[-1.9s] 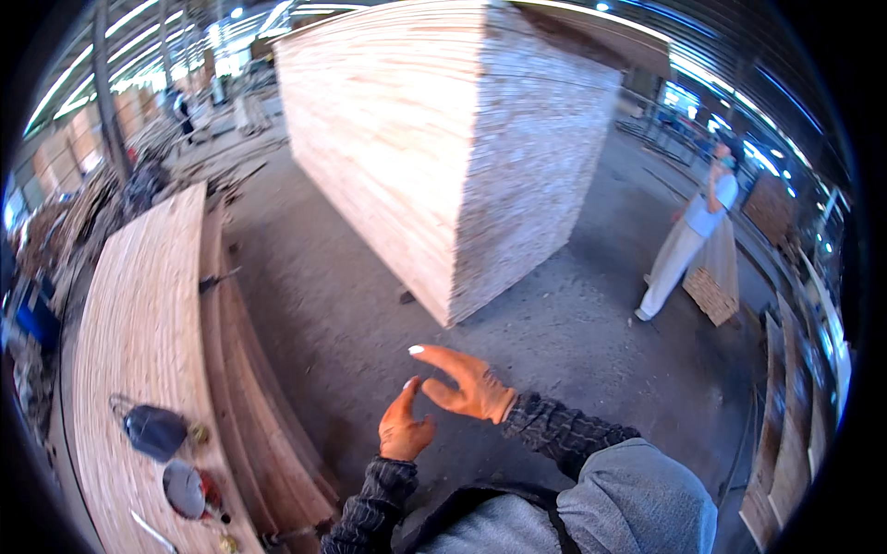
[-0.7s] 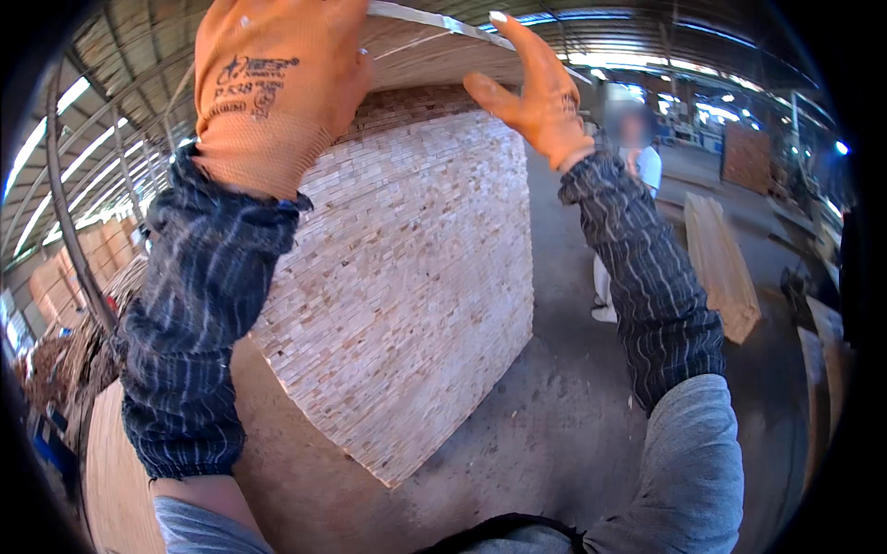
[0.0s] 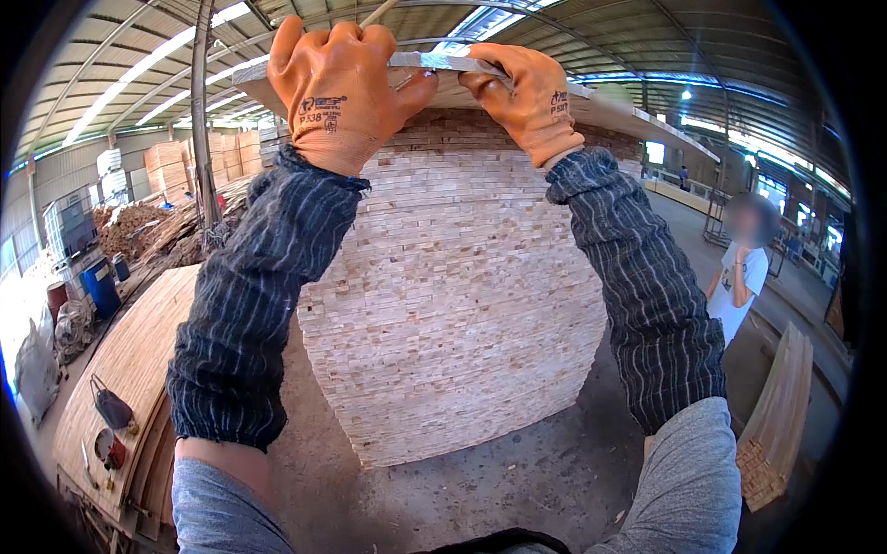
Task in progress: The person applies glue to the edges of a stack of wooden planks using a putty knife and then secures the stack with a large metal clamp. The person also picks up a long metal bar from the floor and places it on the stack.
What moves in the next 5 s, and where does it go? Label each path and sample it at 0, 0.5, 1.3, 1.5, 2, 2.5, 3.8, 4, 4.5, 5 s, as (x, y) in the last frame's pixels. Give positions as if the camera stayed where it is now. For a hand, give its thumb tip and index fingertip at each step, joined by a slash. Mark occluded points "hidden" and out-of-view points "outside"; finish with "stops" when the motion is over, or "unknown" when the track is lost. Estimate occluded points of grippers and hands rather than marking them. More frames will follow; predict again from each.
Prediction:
large glued wooden panel: (443, 86) (432, 99) (348, 107) (362, 112) (335, 107) hidden hidden hidden hidden hidden
left hand: (426, 76)/(375, 53) (403, 80)/(377, 46) (279, 104)/(261, 58) (280, 81)/(251, 56) (276, 123)/(253, 88) (263, 484)/(239, 494) unknown
right hand: (464, 72)/(468, 58) (461, 71)/(466, 58) (410, 91)/(415, 70) (405, 78)/(423, 64) (395, 85)/(390, 64) (347, 234)/(346, 208) outside/(125, 553) unknown

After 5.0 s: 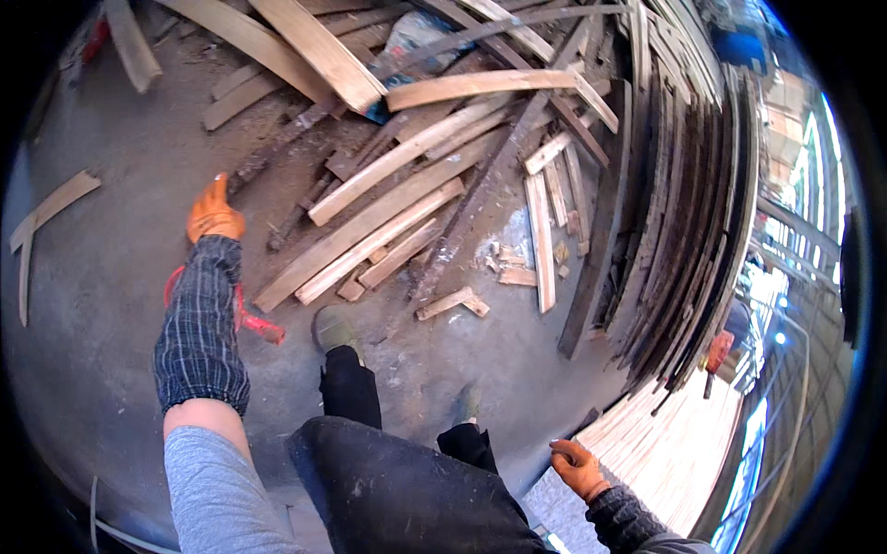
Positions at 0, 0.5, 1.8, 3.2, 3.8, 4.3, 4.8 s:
long metal bar clamp: (409, 60) (424, 45) (532, 405) (627, 476) outside outside outside
left hand: (225, 208)/(221, 175) (194, 238)/(195, 216) (614, 334)/(603, 342) (668, 522)/(666, 523) outside outside outside
right hand: (553, 458)/(554, 446) (525, 463)/(524, 448) (582, 524)/(577, 495) (574, 547)/(581, 547) outside unknown

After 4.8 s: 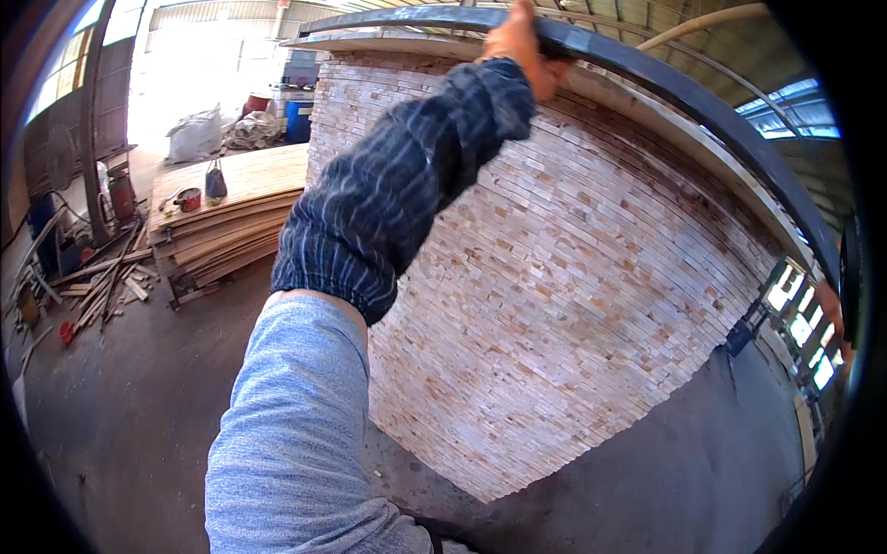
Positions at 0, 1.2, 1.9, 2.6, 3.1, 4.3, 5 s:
long metal bar clamp: (589, 46) (725, 115) (748, 119) (779, 203) (788, 214) (800, 241) (809, 265)
left hand: (544, 18)/(546, 27) (734, 106)/(702, 93) (700, 68)/(692, 72) (785, 252)/(816, 229) (795, 280)/(822, 246) (779, 250)/(815, 216) (787, 264)/(812, 221)
right hand: (818, 269)/(827, 242) (795, 179)/(784, 177) (840, 226)/(837, 226) (834, 302)/(833, 282) (833, 306)/(822, 290) (806, 288)/(810, 270) (811, 315)/(811, 307)

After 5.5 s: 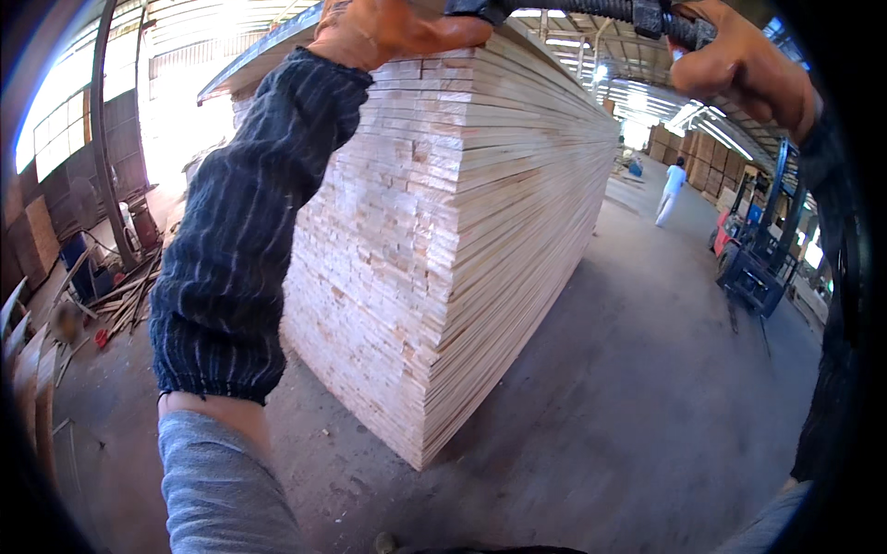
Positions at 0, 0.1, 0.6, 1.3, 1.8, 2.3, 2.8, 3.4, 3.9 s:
large glued wooden panel: (270, 66) (270, 66) (270, 66) (270, 66) (270, 66) (270, 66) (270, 66) (270, 66) (361, 30)
long metal bar clamp: (298, 28) (273, 38) outside (328, 11) (393, 3) (372, 13) outside (339, 14) outside
left hand: (475, 30)/outside (462, 36)/outside (614, 35)/outside (589, 21)/outside (619, 66)/(616, 19) (627, 67)/(613, 15) (633, 47)/outside (626, 44)/outside (625, 18)/outside
right hand: (671, 71)/(682, 61) (672, 66)/(667, 66) (684, 65)/(694, 47) (681, 87)/(694, 90) (737, 100)/(727, 76) (703, 85)/(700, 59) (703, 99)/(704, 73) (682, 58)/(674, 36) (690, 90)/(696, 78)

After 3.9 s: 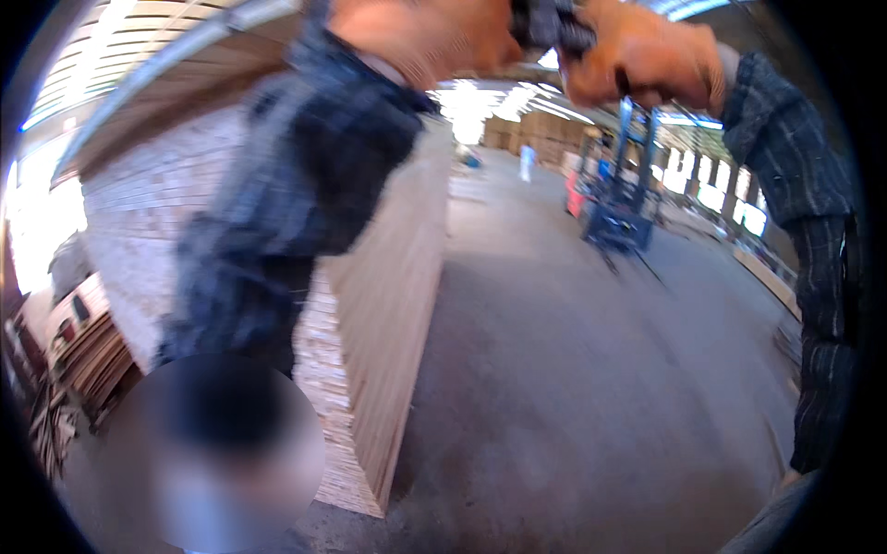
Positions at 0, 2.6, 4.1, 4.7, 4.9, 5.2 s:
large glued wooden panel: (208, 72) (174, 95) (253, 66) hidden hidden hidden
long metal bar clamp: (229, 22) (214, 60) (253, 56) hidden hidden hidden
left hand: (517, 26)/outside (98, 132)/(105, 135) (143, 317)/(147, 302) (390, 547)/(395, 542) outside unknown
right hand: (583, 93)/(585, 78) (196, 71)/(217, 44) outside unknown

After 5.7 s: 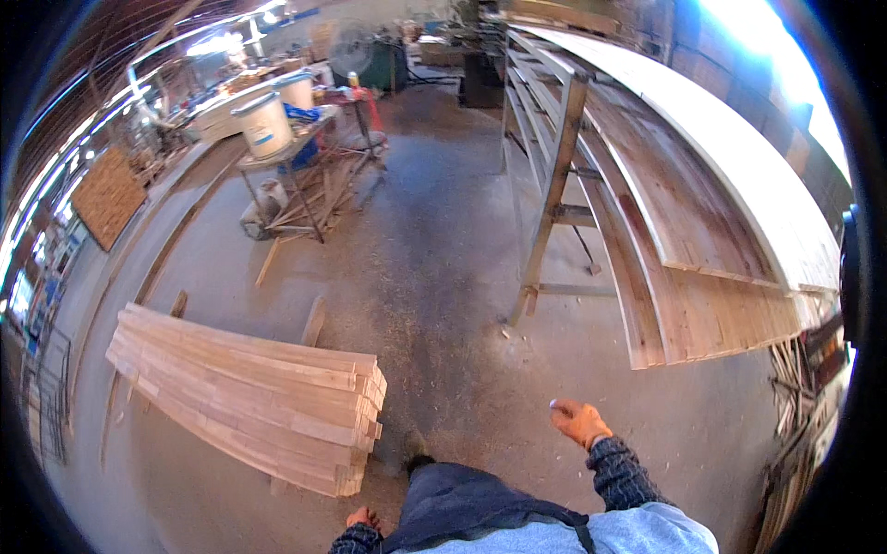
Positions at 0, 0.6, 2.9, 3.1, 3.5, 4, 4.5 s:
left hand: (372, 505)/(371, 510) (461, 285)/(463, 273) (642, 249)/(650, 249) (641, 248)/(649, 248) (640, 248)/(647, 248) (599, 394)/(614, 391) (575, 503)/(576, 499)
right hand: (555, 416)/(556, 408) (655, 346)/(674, 332) (644, 366)/(648, 378) (640, 353)/(644, 361) (632, 340)/(631, 339) (565, 476)/(568, 480) outside

